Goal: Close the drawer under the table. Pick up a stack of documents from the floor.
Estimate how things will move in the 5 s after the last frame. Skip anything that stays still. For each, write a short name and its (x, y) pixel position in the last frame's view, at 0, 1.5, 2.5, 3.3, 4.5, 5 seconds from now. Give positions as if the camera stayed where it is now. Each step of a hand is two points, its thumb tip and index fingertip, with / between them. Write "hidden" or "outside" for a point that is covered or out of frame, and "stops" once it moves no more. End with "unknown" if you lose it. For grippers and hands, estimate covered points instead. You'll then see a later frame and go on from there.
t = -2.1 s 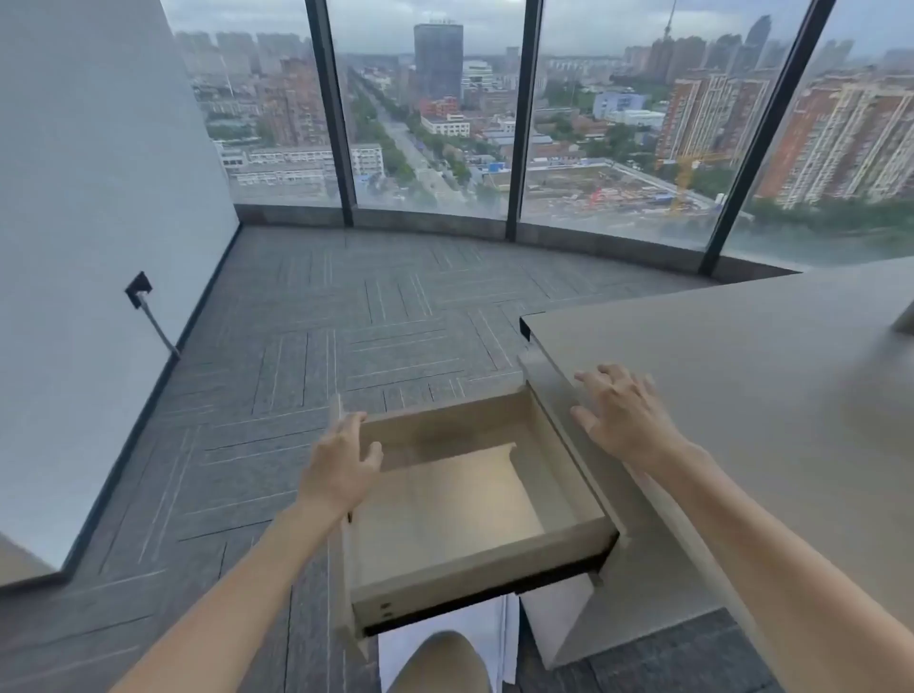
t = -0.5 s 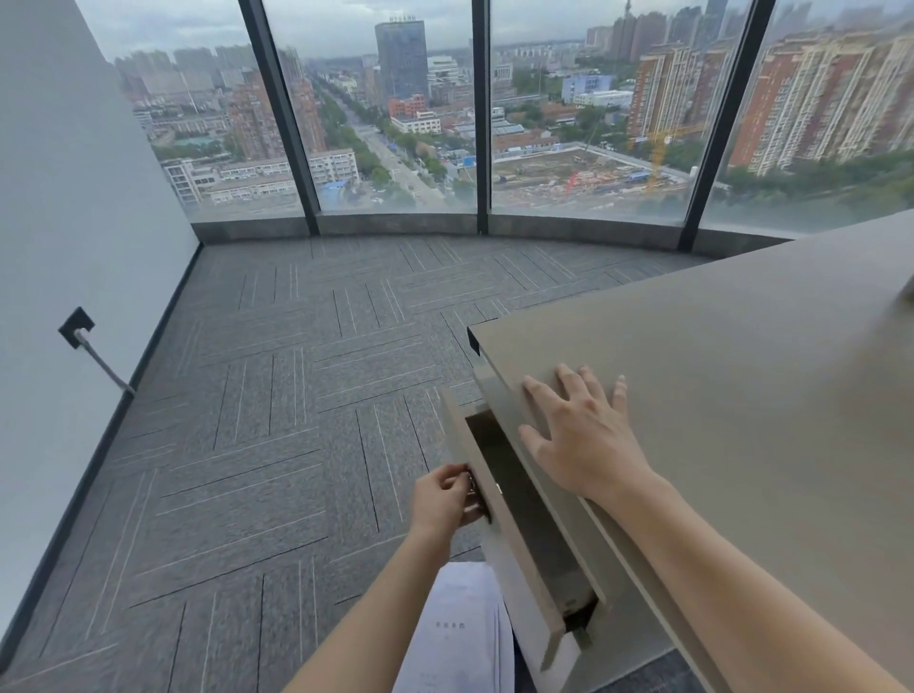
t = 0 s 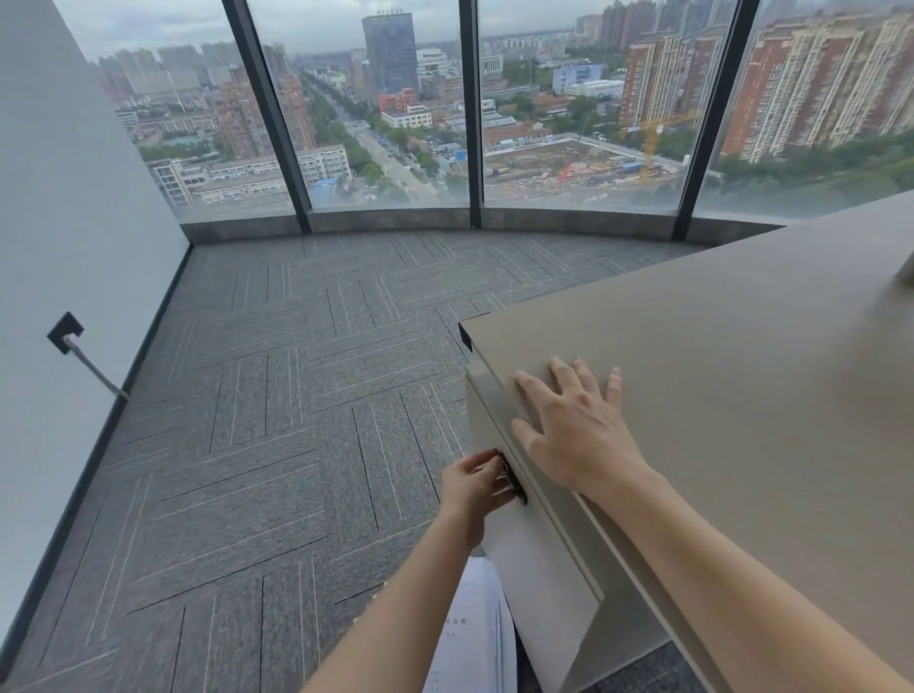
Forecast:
stack of white documents: (466, 636) (466, 636) (466, 636) (466, 636) (445, 678) (453, 671)
left hand: (502, 461)/(505, 457) (472, 459)/(483, 497) (223, 690)/outside (320, 587)/(315, 593) (366, 687)/(359, 682) (388, 670)/(385, 657)
right hand: (516, 413)/(518, 365) (518, 422)/(523, 381) outside/(345, 619) (403, 586)/(415, 567) (452, 681)/(480, 637) (462, 663)/(485, 629)

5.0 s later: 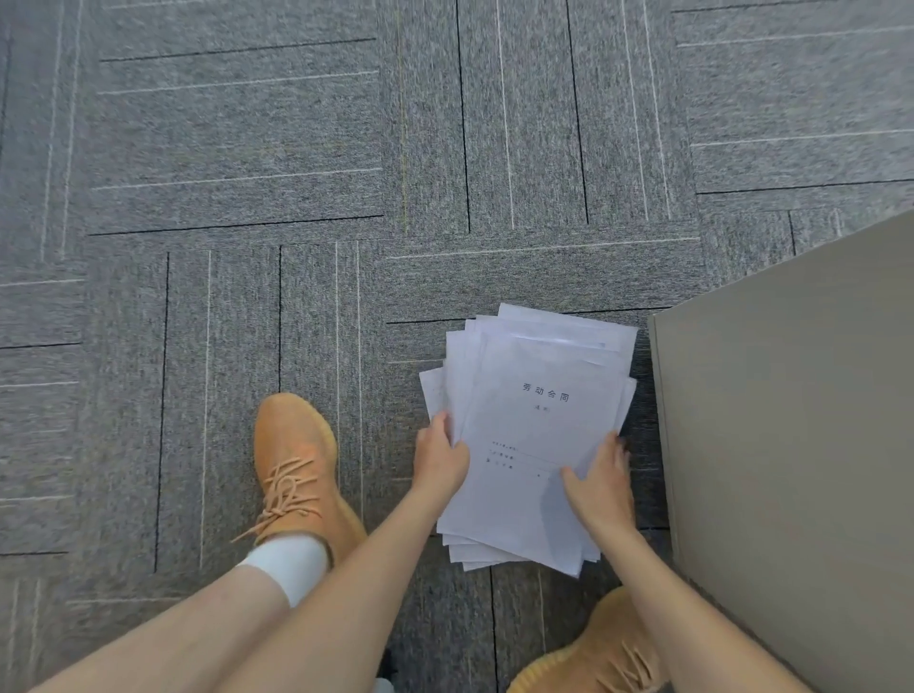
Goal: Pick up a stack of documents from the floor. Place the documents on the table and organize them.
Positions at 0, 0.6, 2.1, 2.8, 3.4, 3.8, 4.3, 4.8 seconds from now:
stack of white documents: (528, 436) (531, 439) (507, 449) (598, 89) hidden hidden hidden hidden
right hand: (565, 468)/(609, 434) (583, 462)/(601, 448) (568, 452)/(571, 438) unknown

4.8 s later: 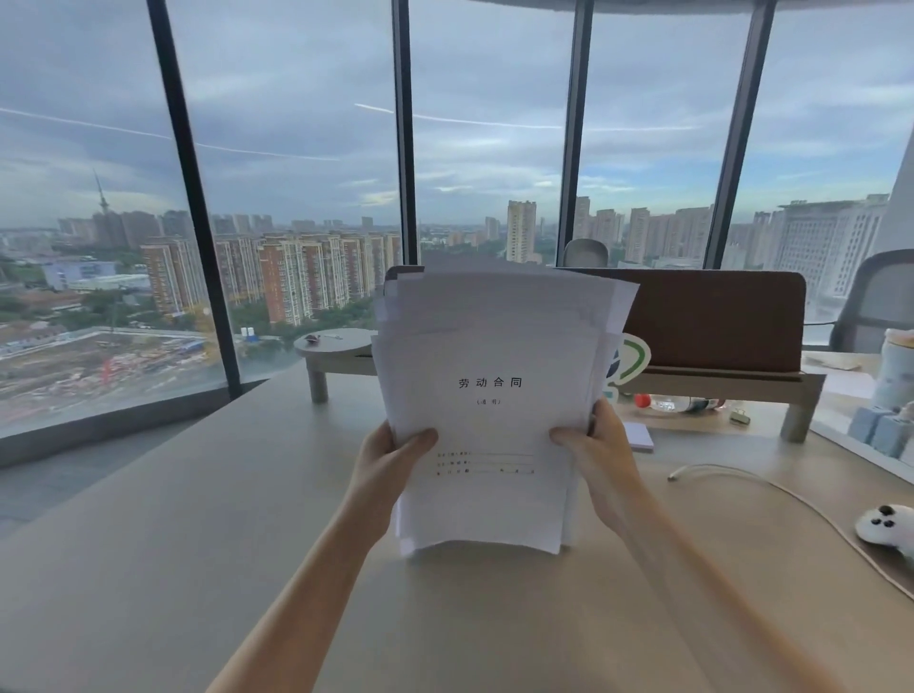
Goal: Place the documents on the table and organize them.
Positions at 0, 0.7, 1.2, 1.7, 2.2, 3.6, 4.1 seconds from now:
stack of white documents: (493, 412) (502, 473) (505, 457) (509, 450) (503, 451) (297, 454) (290, 441)
left hand: (435, 438)/(437, 420) (431, 449)/(435, 423) (443, 463)/(433, 447) (436, 497)/(439, 466) (433, 529)/(452, 494) (229, 465)/(232, 455) (224, 447)/(230, 446)
right hand: (557, 441)/(559, 408) (567, 433)/(584, 381) (566, 429)/(574, 379) (566, 464)/(570, 443) (557, 498)/(557, 472) (343, 457)/(335, 458) (336, 448)/(327, 452)

